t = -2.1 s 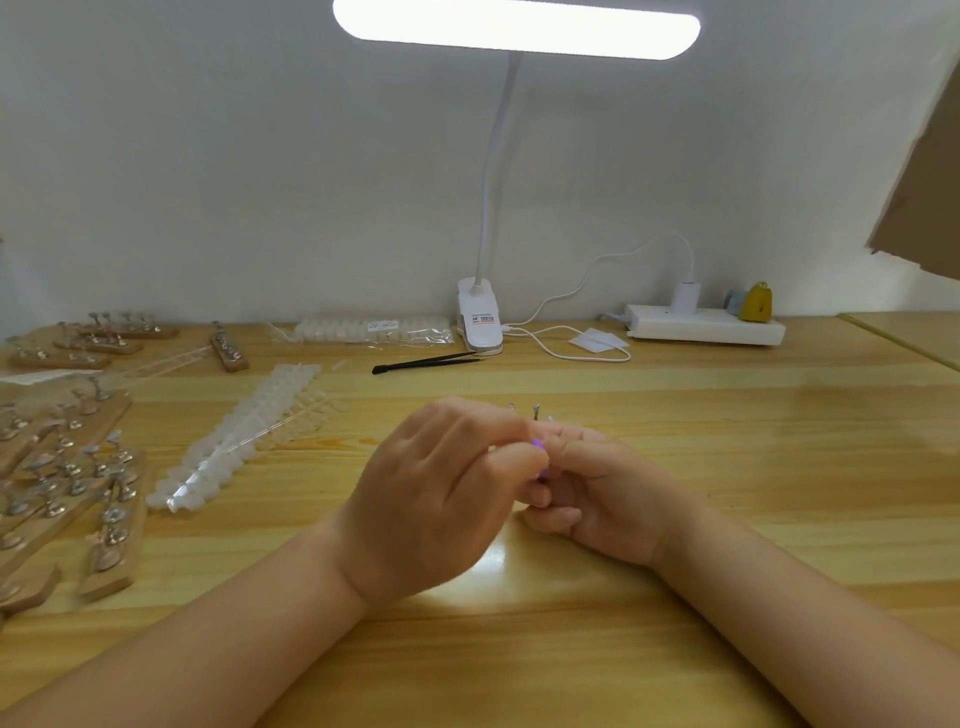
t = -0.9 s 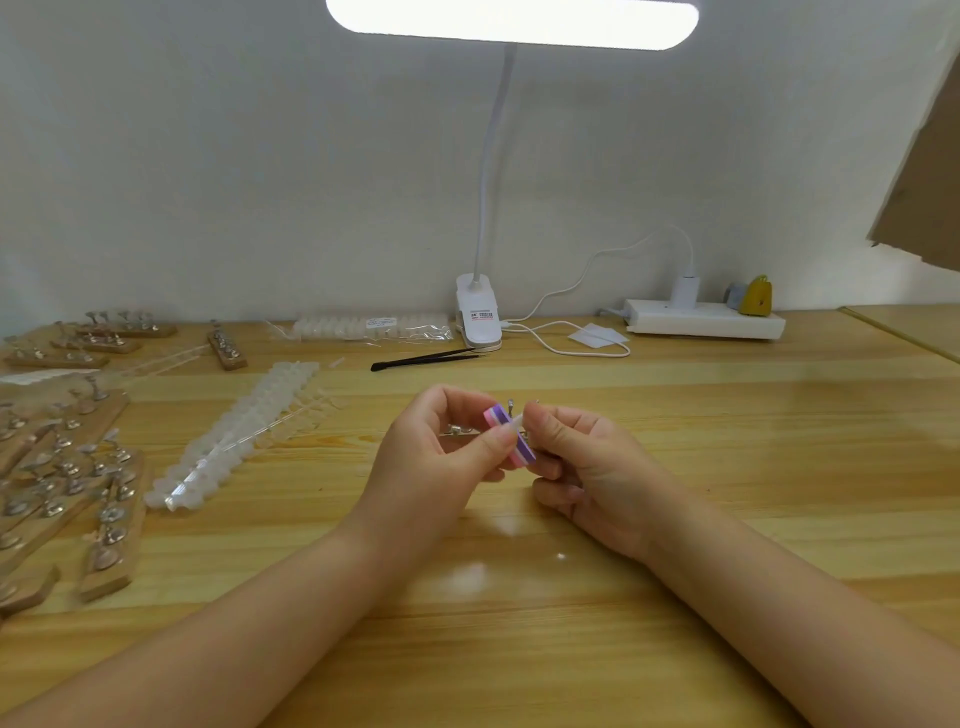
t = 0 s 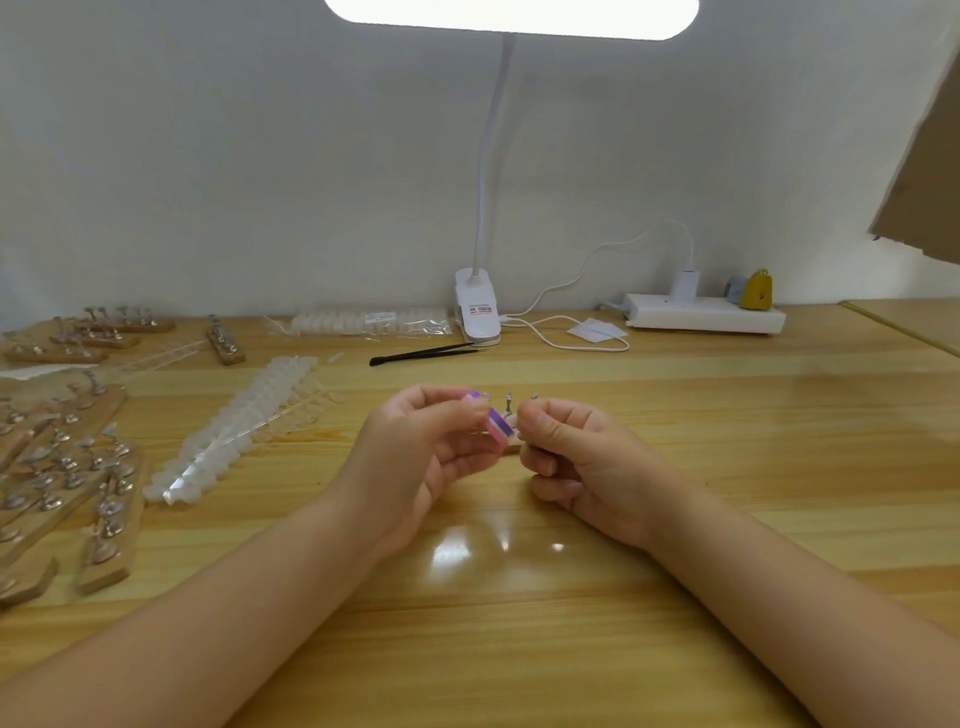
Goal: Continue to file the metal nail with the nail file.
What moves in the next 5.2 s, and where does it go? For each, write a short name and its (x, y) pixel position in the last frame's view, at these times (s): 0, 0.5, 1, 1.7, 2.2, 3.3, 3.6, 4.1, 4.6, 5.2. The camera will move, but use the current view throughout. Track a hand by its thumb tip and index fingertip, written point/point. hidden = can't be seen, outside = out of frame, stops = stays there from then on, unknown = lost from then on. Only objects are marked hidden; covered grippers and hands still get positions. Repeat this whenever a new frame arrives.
pink and purple nail buffer: (490, 419) (479, 421) (501, 439) (486, 443) (482, 430) (480, 418) (504, 433) (476, 411) (489, 423) (465, 406)
left hand: (490, 408)/(479, 397) (480, 405)/(482, 400) (500, 429)/(493, 415) (499, 422)/(490, 412) (485, 419)/(495, 410) (475, 392)/(461, 389) (501, 406)/(477, 405) (473, 386)/(450, 392) (488, 399)/(464, 402) (462, 385)/(448, 387)
right hand: (516, 416)/(514, 432) (514, 418)/(511, 429) (515, 421)/(509, 432) (505, 431)/(506, 443) (498, 439)/(495, 452) (506, 431)/(504, 444) (510, 420)/(508, 436) (514, 420)/(516, 434) (516, 417)/(520, 433) (511, 425)/(510, 438)

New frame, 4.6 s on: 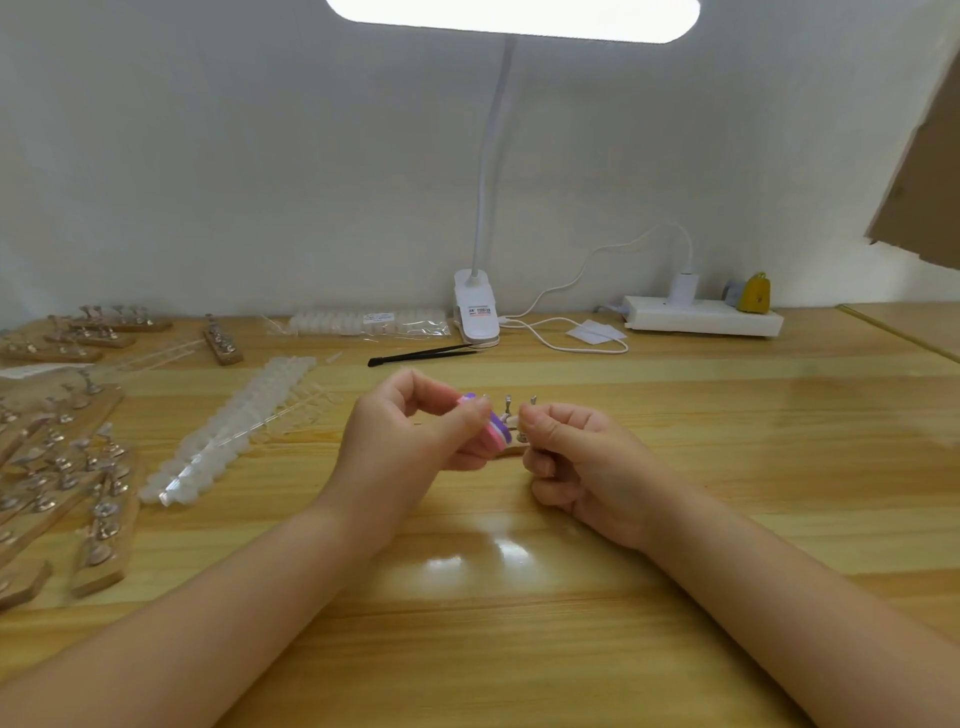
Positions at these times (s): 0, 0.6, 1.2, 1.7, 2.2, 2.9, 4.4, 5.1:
pink and purple nail buffer: (489, 425) (465, 408) (495, 450) (484, 434) (482, 447) (490, 443) (513, 459) (485, 422)
left hand: (488, 401)/(464, 404) (462, 386)/(447, 389) (499, 420)/(484, 416) (488, 410)/(489, 405) (488, 427)/(499, 421) (490, 423)/(504, 411) (503, 442)/(517, 428) (476, 415)/(475, 399)
right hand: (515, 419)/(520, 435) (511, 427)/(510, 440) (509, 429)/(505, 446) (504, 434)/(501, 449) (515, 420)/(510, 432) (516, 419)/(511, 433) (523, 411)/(522, 427) (515, 417)/(513, 435)

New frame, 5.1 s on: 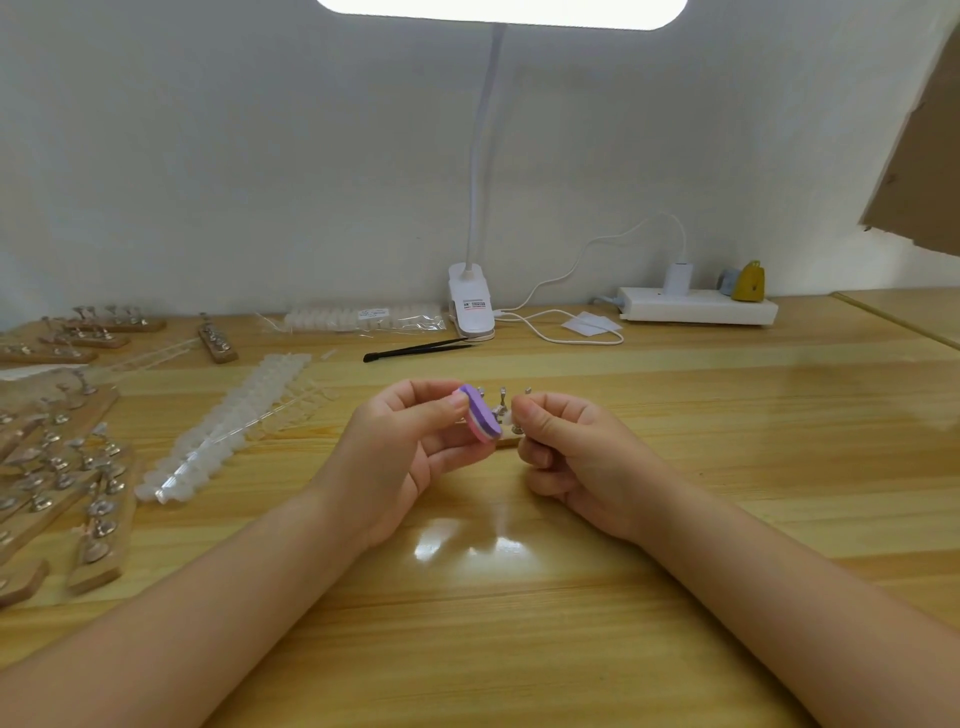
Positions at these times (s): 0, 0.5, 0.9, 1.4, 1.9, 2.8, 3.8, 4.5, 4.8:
pink and purple nail buffer: (478, 414) (494, 430) (495, 439) (484, 422) (486, 430) (501, 434) (487, 480) stops
clear plastic nail tip: (509, 413) (506, 414) (505, 414) (500, 414) (502, 415) (510, 412) (517, 405) (533, 397) (539, 407)
left hand: (470, 407)/(469, 391) (483, 420)/(483, 406) (489, 423)/(494, 413) (477, 414)/(487, 401) (479, 420)/(499, 408) (492, 421)/(490, 405) (510, 430)/(511, 424) (476, 411)/(468, 397) (448, 399)/(437, 396)
right hand: (509, 409)/(506, 426) (509, 409)/(508, 427) (507, 412)/(502, 431) (504, 415)/(491, 430) (505, 415)/(501, 433) (510, 404)/(510, 425) (520, 389)/(527, 416) (533, 381)/(537, 419) (530, 415)/(524, 419)

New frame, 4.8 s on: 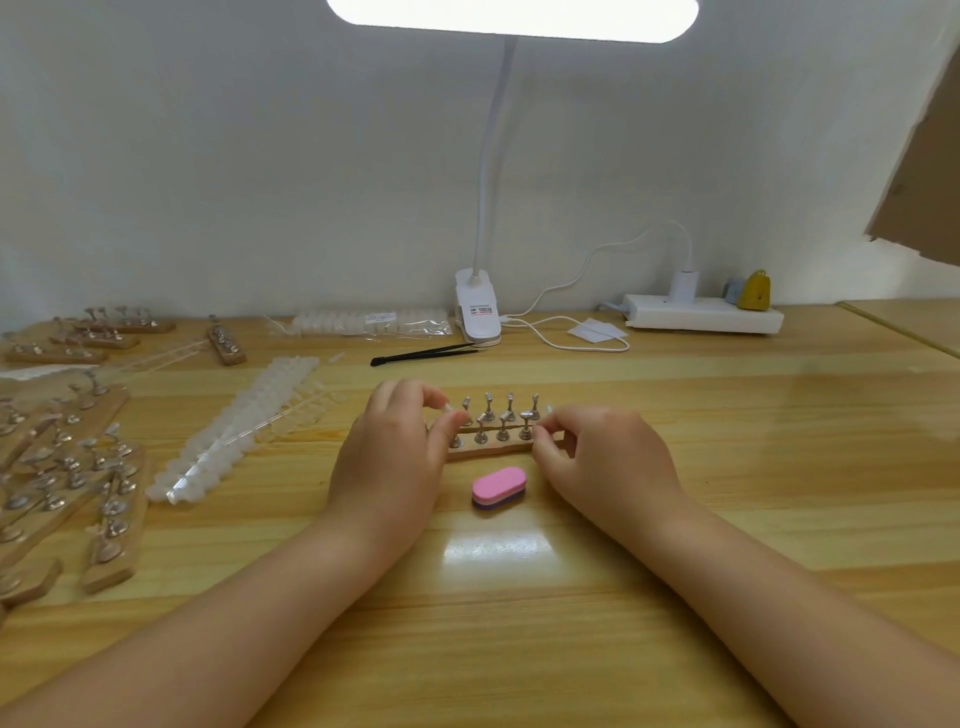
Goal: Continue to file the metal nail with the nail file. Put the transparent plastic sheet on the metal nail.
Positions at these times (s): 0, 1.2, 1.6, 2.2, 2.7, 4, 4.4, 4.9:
clear plastic nail tip: (546, 413) (504, 420) (498, 420) (505, 427) (499, 426) (493, 419) stops
clear plastic strip of nail tips: hidden (303, 420) (303, 420) (303, 420) (303, 420) hidden (426, 369) (505, 377)
left hand: (456, 404)/(445, 401) (500, 421)/(494, 402) (507, 429)/(500, 407) (516, 436)/(512, 415) (510, 435)/(500, 420) (420, 433)/(359, 460) (414, 372)/(412, 386) (496, 418)/(481, 367)
right hand: (537, 421)/(531, 425) (508, 433)/(497, 431) (506, 435)/(491, 429) (517, 434)/(501, 436) (505, 442)/(498, 434) (530, 432)/(565, 467) (507, 415)/(532, 470) (513, 411)/(507, 421)

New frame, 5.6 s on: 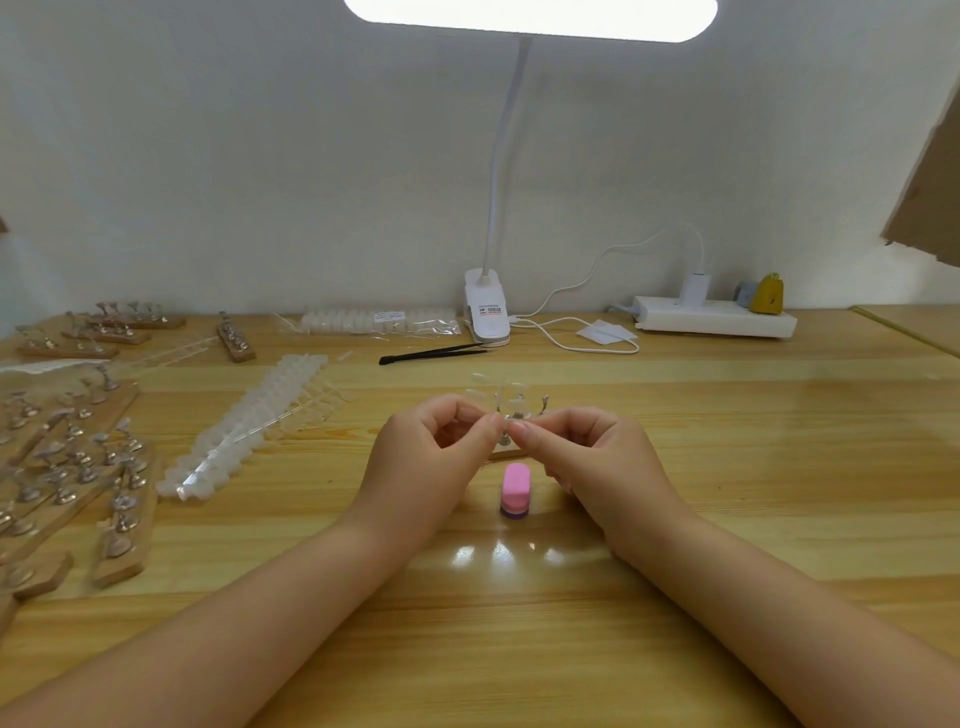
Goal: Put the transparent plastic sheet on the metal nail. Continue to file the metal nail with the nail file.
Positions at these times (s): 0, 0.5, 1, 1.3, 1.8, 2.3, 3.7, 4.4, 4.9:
pink and purple nail buffer: (516, 489) (516, 489) (516, 489) (516, 489) (516, 489) (493, 410) (530, 423) (535, 424) (538, 416)
clear plastic strip of nail tips: (502, 402) (506, 406) (510, 418) (434, 397) hidden hidden hidden hidden hidden
clear plastic nail tip: hidden hidden (527, 435) (526, 424) (532, 414) (537, 411) (546, 422) (545, 419) (545, 410)
left hand: (498, 417)/(505, 427) (506, 421)/(508, 431) (526, 426)/(529, 452) (449, 395)/(432, 366) (550, 462)/(503, 451) (491, 420)/(481, 396) (489, 412)/(532, 418) (491, 406)/(535, 420) (495, 402)/(537, 408)
right hand: (507, 426)/(513, 439) (514, 430)/(512, 432) (529, 440)/(514, 448) (528, 434)/(517, 441) (534, 425)/(521, 429) (544, 420)/(540, 426) (532, 438)/(546, 445) (534, 436)/(540, 444) (542, 415)/(558, 424)

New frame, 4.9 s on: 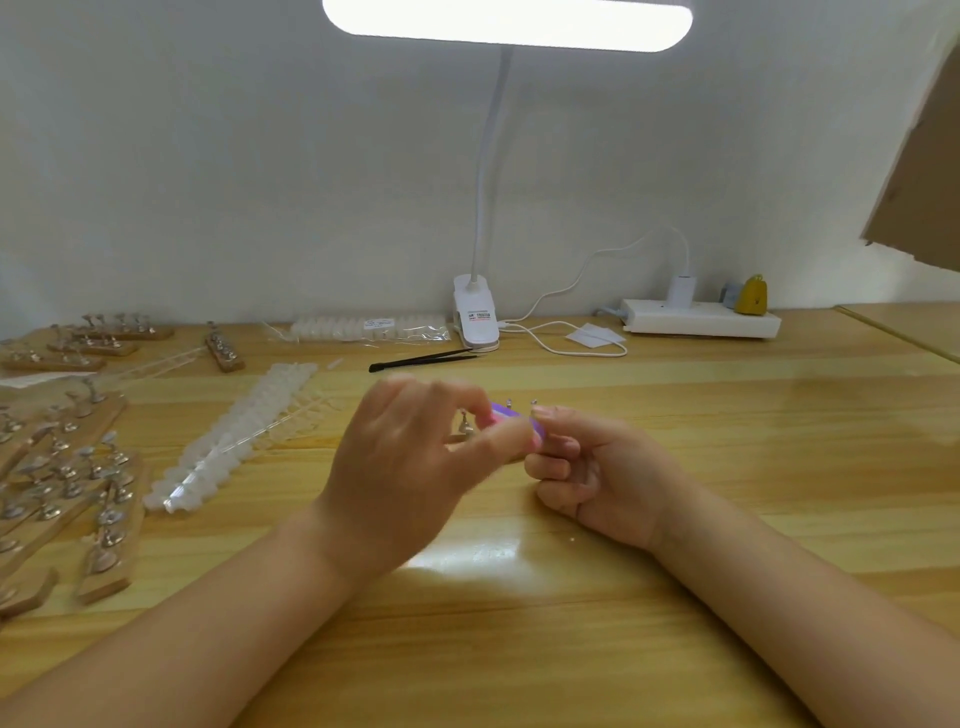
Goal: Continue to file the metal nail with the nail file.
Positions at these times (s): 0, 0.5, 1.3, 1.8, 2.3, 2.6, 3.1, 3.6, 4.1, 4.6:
pink and purple nail buffer: (516, 423) (504, 411) (508, 422) (540, 449) (466, 407) (477, 400) (493, 416) (496, 420) (540, 452) (496, 421)
clear plastic nail tip: (533, 414) (530, 426) (531, 420) (533, 422) (531, 420) (508, 426) (507, 425) (518, 424) (523, 421) (526, 432)
left hand: (482, 408)/(523, 414) (478, 397)/(516, 402) (483, 404)/(520, 413) (504, 424)/(544, 435) (424, 420)/(469, 405) (482, 399)/(481, 380) (496, 416)/(506, 375) (472, 414)/(510, 402) (519, 438)/(555, 434) (469, 409)/(503, 392)
right hand: (529, 420)/(545, 429) (516, 436)/(534, 436) (521, 432)/(529, 436) (521, 441)/(516, 450) (529, 416)/(541, 422) (512, 437)/(513, 431) (514, 433)/(503, 441) (517, 430)/(523, 452) (511, 428)/(518, 452) (521, 423)/(524, 445)

